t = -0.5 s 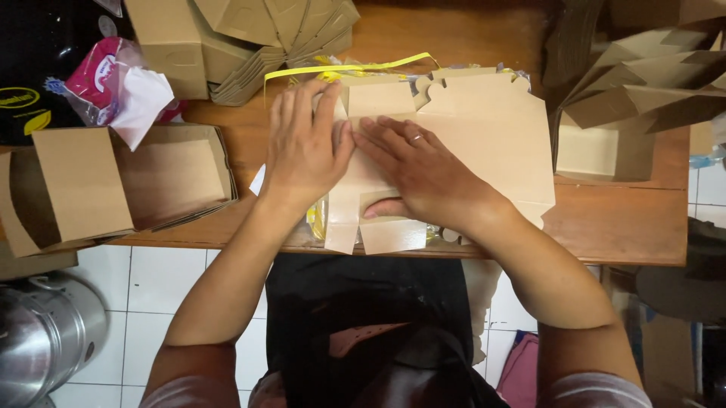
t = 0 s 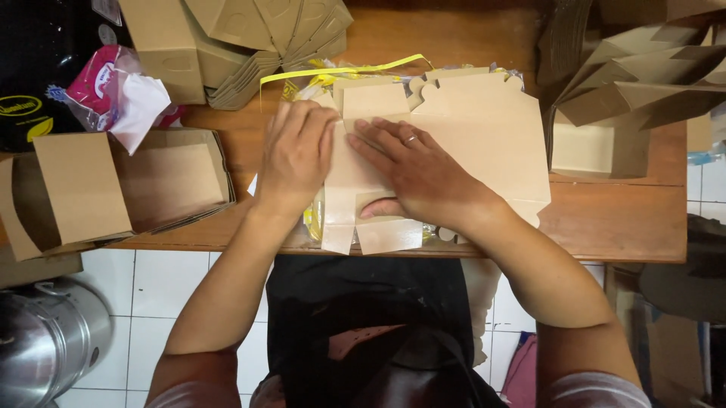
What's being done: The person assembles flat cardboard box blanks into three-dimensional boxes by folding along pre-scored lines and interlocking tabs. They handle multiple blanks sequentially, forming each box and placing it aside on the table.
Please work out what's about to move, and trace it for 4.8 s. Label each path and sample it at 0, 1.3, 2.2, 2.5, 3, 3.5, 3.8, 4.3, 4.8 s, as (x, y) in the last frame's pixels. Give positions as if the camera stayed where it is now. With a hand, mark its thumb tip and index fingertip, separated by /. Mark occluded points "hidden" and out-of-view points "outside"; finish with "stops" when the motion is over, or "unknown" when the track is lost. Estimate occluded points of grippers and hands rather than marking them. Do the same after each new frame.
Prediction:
left hand: (331, 123)/(337, 113) (345, 266)/(351, 195) (356, 226)/(334, 216) (362, 214)/(320, 164) (361, 227)/(335, 136) (352, 223)/(332, 137) (342, 229)/(333, 136) (402, 196)/(392, 126) (402, 190)/(384, 140)
right hand: (361, 219)/(352, 141) (371, 218)/(360, 136) (373, 218)/(360, 135) (371, 219)/(360, 135) (372, 217)/(361, 134) (362, 227)/(355, 119) (400, 218)/(396, 116) (406, 229)/(411, 142) (444, 230)/(437, 202)

